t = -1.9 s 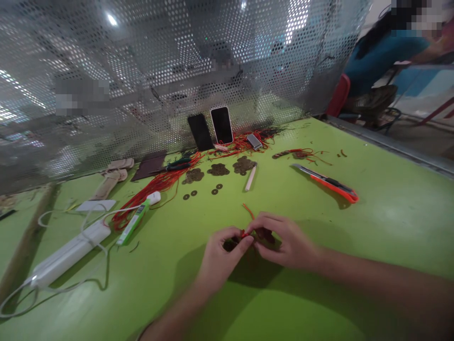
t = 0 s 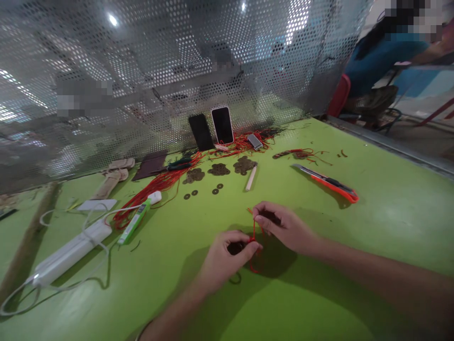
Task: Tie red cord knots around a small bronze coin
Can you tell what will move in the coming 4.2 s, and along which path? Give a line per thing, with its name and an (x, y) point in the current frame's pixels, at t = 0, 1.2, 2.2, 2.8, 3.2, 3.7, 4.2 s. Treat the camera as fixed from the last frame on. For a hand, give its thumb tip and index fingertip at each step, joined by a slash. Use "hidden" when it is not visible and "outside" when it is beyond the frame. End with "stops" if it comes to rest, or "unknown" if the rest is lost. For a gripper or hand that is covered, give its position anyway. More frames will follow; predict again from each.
red cord with bronze coins tied on: (253, 240) (259, 246) (231, 224) (238, 225) (251, 233) (239, 225) (243, 228)
left hand: (259, 244)/(261, 250) (265, 258)/(265, 263) (233, 218)/(236, 221) (241, 225)/(246, 230) (257, 243)/(259, 249) (242, 224)/(246, 226) (246, 228)/(251, 230)
right hand: (255, 216)/(254, 222) (265, 200)/(263, 202) (260, 239)/(266, 245) (252, 221)/(249, 231) (251, 227)/(256, 233) (249, 235)/(255, 244) (250, 237)/(254, 244)

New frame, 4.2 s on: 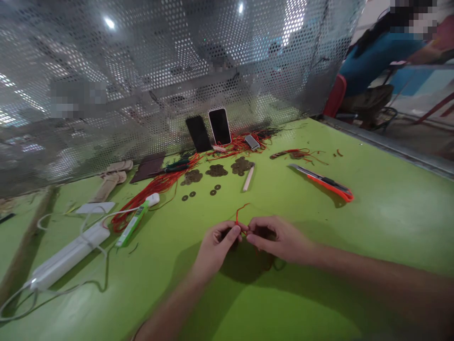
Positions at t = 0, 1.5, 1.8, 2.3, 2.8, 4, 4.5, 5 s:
left hand: (243, 228)/(248, 230) (243, 229)/(243, 225) (245, 234)/(244, 234) (241, 233)/(240, 222) (244, 239)/(241, 225) (241, 235)/(242, 229) (247, 248)/(245, 228) (246, 235)/(241, 231)
right hand: (247, 238)/(251, 244) (250, 229)/(250, 232) (250, 229)/(249, 231) (248, 229)/(251, 233) (246, 231)/(252, 234) (249, 232)/(250, 227) (252, 237)/(254, 230) (251, 232)/(250, 227)

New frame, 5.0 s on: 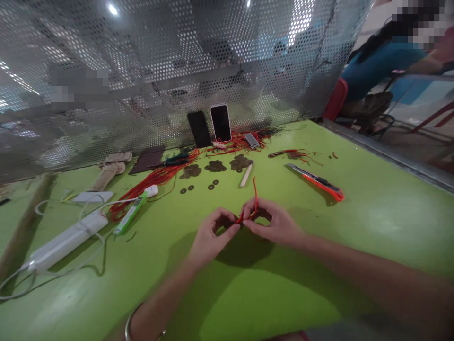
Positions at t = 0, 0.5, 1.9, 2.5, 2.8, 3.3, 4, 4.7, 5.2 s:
red cord with bronze coins tied on: (240, 220) (240, 215) (240, 199) (243, 208) (241, 204) (233, 201) (244, 211) (249, 213) (249, 212)
left hand: (240, 227)/(236, 223) (242, 219)/(241, 221) (241, 200)/(241, 204) (244, 210)/(246, 211) (243, 208)/(244, 209) (235, 202)/(235, 200) (246, 212)/(246, 211) (254, 217)/(255, 219) (252, 216)/(253, 218)
right hand: (245, 224)/(245, 220) (245, 220)/(239, 209) (247, 200)/(240, 202) (255, 209)/(255, 221) (276, 186)/(271, 198) (247, 225)/(234, 220) (255, 205)/(245, 202) (252, 208)/(251, 210) (250, 207)/(249, 209)

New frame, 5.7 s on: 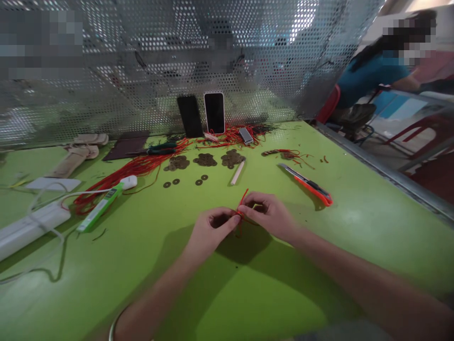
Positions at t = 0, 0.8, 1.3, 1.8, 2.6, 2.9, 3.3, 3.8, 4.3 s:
red cord with bronze coins tied on: (238, 212) (231, 208) (216, 205) (216, 207) (234, 211) (238, 214) (234, 216) (236, 211) (236, 212)
left hand: (242, 218)/(241, 221) (233, 211)/(233, 210) (215, 198)/(218, 199) (217, 200)/(218, 201) (235, 215)/(237, 209) (236, 216)/(241, 211) (234, 212)/(235, 217) (235, 215)/(231, 210) (236, 220)/(232, 209)
right hand: (238, 209)/(239, 212) (238, 211)/(239, 218) (240, 215)/(252, 227) (242, 217)/(253, 228) (238, 208)/(232, 211) (236, 210)/(237, 215) (240, 212)/(239, 215) (243, 204)/(242, 208) (239, 212)/(241, 212)

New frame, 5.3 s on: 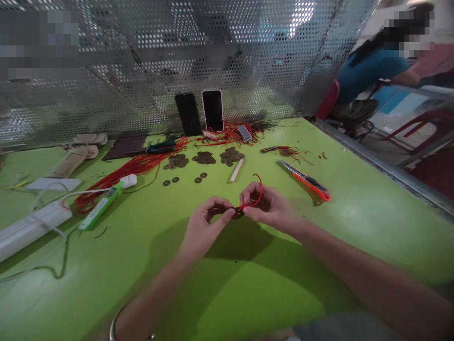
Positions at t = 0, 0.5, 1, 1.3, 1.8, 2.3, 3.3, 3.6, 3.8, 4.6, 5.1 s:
red cord with bronze coins tied on: (239, 209) (236, 211) (239, 205) (238, 205) (238, 206) (236, 206) (224, 202) (223, 201) (221, 201) (229, 207) (234, 212)
left hand: (234, 212)/(233, 209) (231, 209)/(226, 211) (238, 213)/(234, 208) (237, 214)/(235, 212) (238, 214)/(238, 211) (238, 211)/(239, 215) (227, 204)/(226, 205) (223, 200)/(223, 199) (221, 199)/(222, 199) (231, 209)/(230, 207) (240, 216)/(241, 215)
right hand: (243, 212)/(246, 204) (242, 211)/(246, 203) (240, 213)/(240, 197) (240, 206)/(241, 198) (241, 203)/(244, 198) (238, 208)/(240, 201) (258, 206)/(250, 212) (269, 199)/(233, 215) (249, 206)/(226, 223) (245, 203)/(235, 198) (240, 210)/(237, 210)

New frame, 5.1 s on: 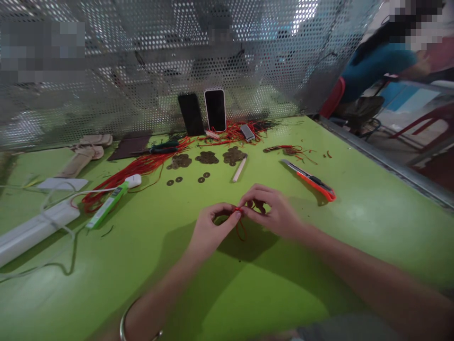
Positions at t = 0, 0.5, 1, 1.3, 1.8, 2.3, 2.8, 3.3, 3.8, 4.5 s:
red cord with bronze coins tied on: (238, 211) (240, 213) (247, 222) (243, 213) (239, 208) (226, 202) (224, 203) (222, 203) (235, 206) (238, 208)
left hand: (243, 215)/(244, 214) (246, 219)/(247, 219) (253, 228)/(251, 231) (249, 220)/(248, 224) (242, 213)/(243, 215) (225, 201)/(227, 201) (222, 199)/(225, 199) (222, 199)/(225, 201) (236, 209)/(236, 206) (239, 212)/(242, 205)
right hand: (243, 209)/(240, 209) (242, 206)/(240, 206) (250, 191)/(248, 193) (240, 207)/(242, 211) (245, 196)/(241, 204) (242, 206)/(247, 212) (242, 209)/(246, 214) (243, 213)/(248, 218) (239, 207)/(235, 210) (240, 210)/(239, 210)

